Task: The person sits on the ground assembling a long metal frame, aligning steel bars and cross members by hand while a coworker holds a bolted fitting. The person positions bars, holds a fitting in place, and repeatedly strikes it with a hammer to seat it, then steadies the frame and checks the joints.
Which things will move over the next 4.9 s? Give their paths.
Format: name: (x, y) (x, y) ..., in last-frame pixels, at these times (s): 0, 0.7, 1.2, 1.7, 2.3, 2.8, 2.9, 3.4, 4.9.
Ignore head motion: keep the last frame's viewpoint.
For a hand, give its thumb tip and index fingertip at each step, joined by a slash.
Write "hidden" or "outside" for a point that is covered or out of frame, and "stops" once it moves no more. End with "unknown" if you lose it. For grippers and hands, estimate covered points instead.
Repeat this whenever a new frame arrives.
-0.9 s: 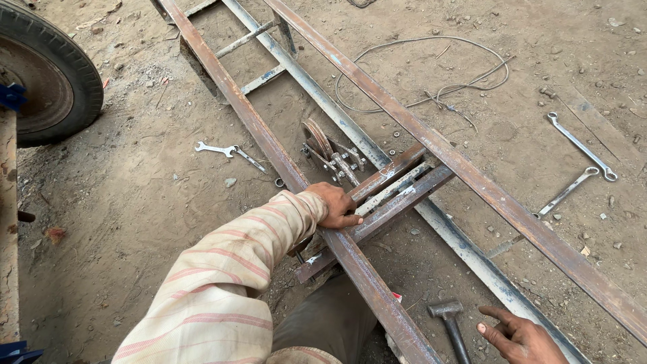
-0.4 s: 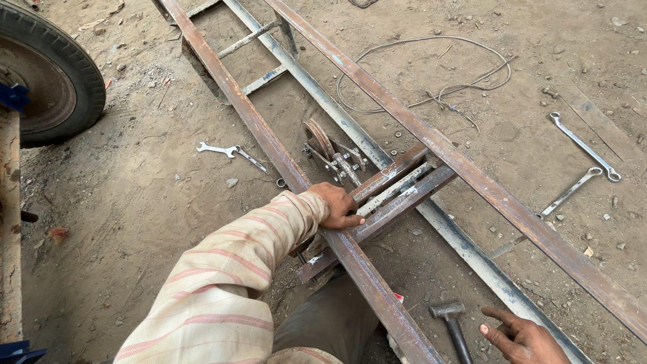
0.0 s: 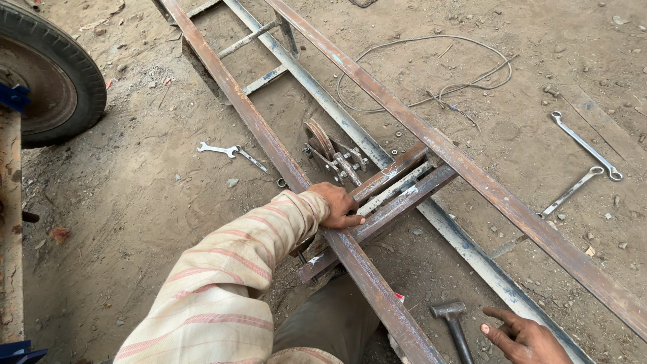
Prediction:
right hand: (486, 322)/(490, 315) (500, 329)/(489, 310) (488, 322)/(493, 310) stops

